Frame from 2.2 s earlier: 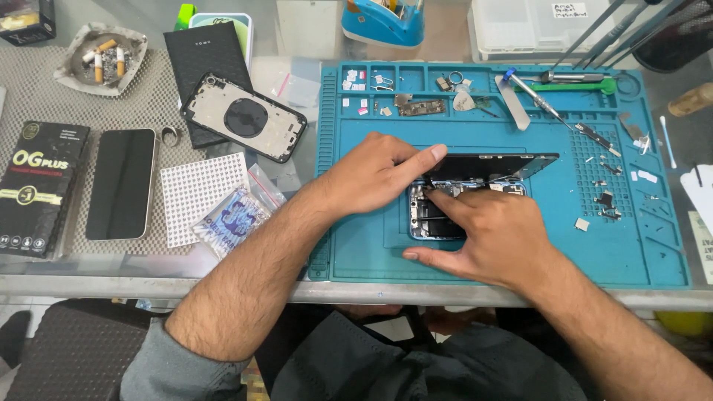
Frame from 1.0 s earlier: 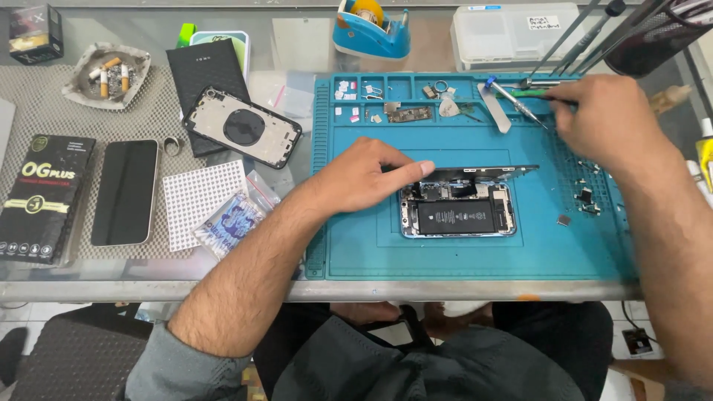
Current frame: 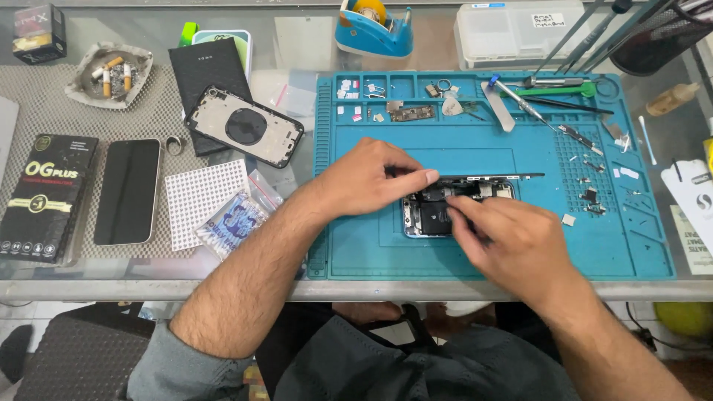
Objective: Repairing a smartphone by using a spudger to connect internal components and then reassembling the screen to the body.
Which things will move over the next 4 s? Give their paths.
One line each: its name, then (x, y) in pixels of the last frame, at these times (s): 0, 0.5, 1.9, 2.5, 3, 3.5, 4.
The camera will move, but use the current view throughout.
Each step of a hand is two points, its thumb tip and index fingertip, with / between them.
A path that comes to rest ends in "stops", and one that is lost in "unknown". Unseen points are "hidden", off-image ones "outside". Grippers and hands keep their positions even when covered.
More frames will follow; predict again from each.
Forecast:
left hand: (435, 178)/(429, 181) (428, 163)/(392, 200) (429, 157)/(387, 195) (428, 156)/(386, 194) (427, 159)/(390, 198) (430, 160)/(395, 198) (425, 159)/(443, 159)
right hand: (455, 211)/(453, 205) (430, 196)/(429, 189) (435, 196)/(426, 188) (433, 205)/(428, 200) (432, 221)/(433, 198) (442, 201)/(437, 192) (425, 198)/(426, 188)

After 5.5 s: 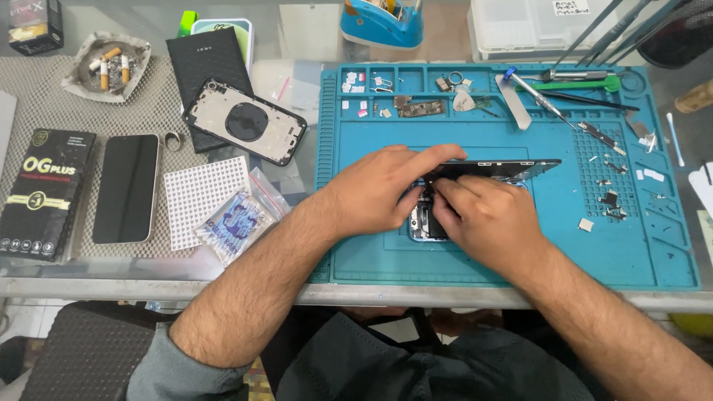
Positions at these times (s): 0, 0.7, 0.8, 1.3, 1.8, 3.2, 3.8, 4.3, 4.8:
black-screened smartphone under repair: (465, 195) (463, 195) (463, 195) (463, 196) (464, 195) (467, 200) (472, 209) (480, 213) (478, 208)
left hand: (418, 190)/(464, 148) (414, 190)/(462, 149) (416, 190)/(462, 149) (416, 191)/(463, 149) (416, 193)/(464, 149) (431, 183)/(467, 154) (446, 181)/(457, 171) (451, 205)/(453, 188) (442, 238)/(446, 184)
right hand: (441, 193)/(441, 190) (446, 195)/(437, 190) (446, 195)/(437, 190) (444, 198)/(437, 194) (449, 203)/(440, 197) (456, 223)/(439, 204) (519, 222)/(502, 209) (591, 222)/(584, 200) (589, 212)/(587, 190)

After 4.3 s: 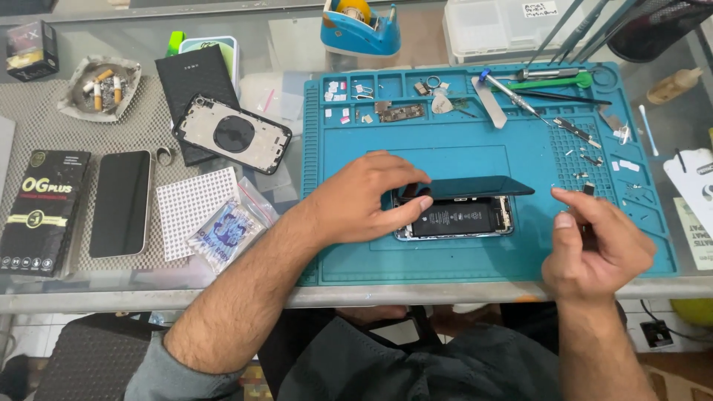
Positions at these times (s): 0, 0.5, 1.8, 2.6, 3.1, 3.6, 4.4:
black-screened smartphone under repair: (457, 209) (457, 206) (455, 208) (455, 208) (455, 210) (456, 211) (440, 208)
left hand: (428, 203)/(432, 187) (424, 236)/(427, 184) (429, 208)/(424, 184) (419, 246)/(418, 183) stops
right hand: (566, 214)/(559, 193) (564, 204)/(560, 183) (456, 235)/(468, 215) (492, 251)/(494, 239) (488, 250)/(489, 238) (492, 248)/(490, 239) (431, 251)/(430, 178)

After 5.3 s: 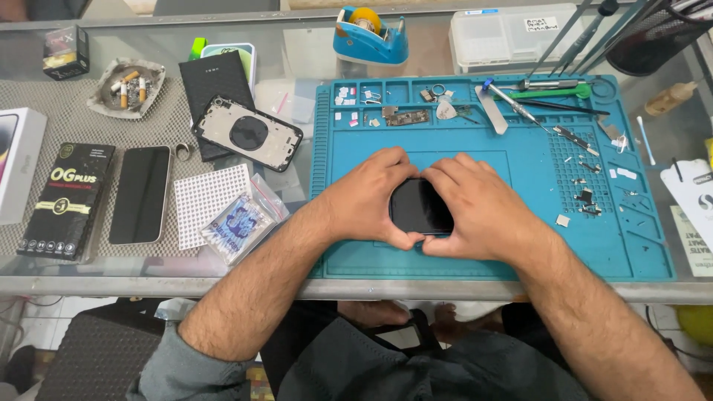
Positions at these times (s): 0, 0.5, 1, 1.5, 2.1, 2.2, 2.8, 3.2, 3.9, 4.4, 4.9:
black-screened smartphone under repair: (438, 207) (437, 205) (439, 205) (439, 206) (436, 205) (435, 206) (436, 206) (435, 203) (327, 189) (169, 200) outside
left hand: (417, 242)/(420, 180) (417, 243)/(415, 183) (417, 242)/(407, 193) (417, 242)/(408, 190) (420, 242)/(411, 187) (420, 243)/(411, 188) (418, 243)/(414, 185) (415, 238)/(412, 176) (285, 210)/(339, 178) (137, 248)/(186, 199) outside
right hand: (426, 242)/(425, 180) (429, 244)/(415, 166) (429, 242)/(414, 165) (429, 245)/(414, 163) (431, 244)/(412, 164) (431, 244)/(412, 164) (430, 246)/(410, 165) (422, 241)/(411, 162) (331, 223)/(350, 157) (158, 226)/(210, 184) (315, 237)/(318, 168)

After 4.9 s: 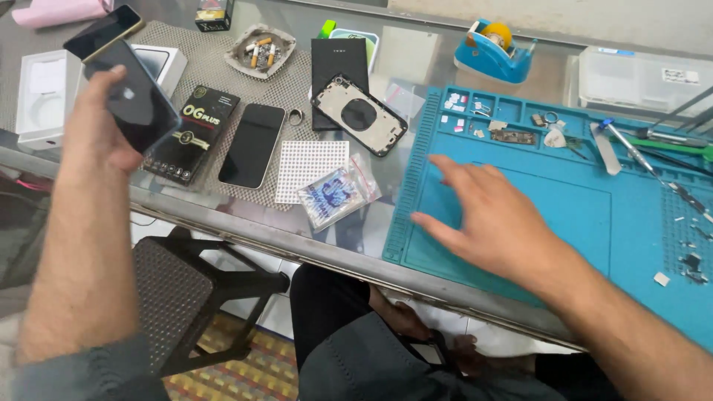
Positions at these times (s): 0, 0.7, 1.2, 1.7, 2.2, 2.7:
black-screened smartphone under repair: (131, 97) (63, 45) (11, 77) (129, 59) (145, 65) (184, 71)
left hand: (123, 67)/(123, 84) (96, 41)/(21, 31) (46, 70)/outside (155, 63)/(128, 57) (169, 70)/(143, 76) (328, 55)/outside
right hand: (416, 220)/(431, 158) (540, 229)/(564, 193) (538, 236)/(562, 196) (542, 222)/(563, 195) (548, 215)/(559, 223) (595, 243)/(605, 253)

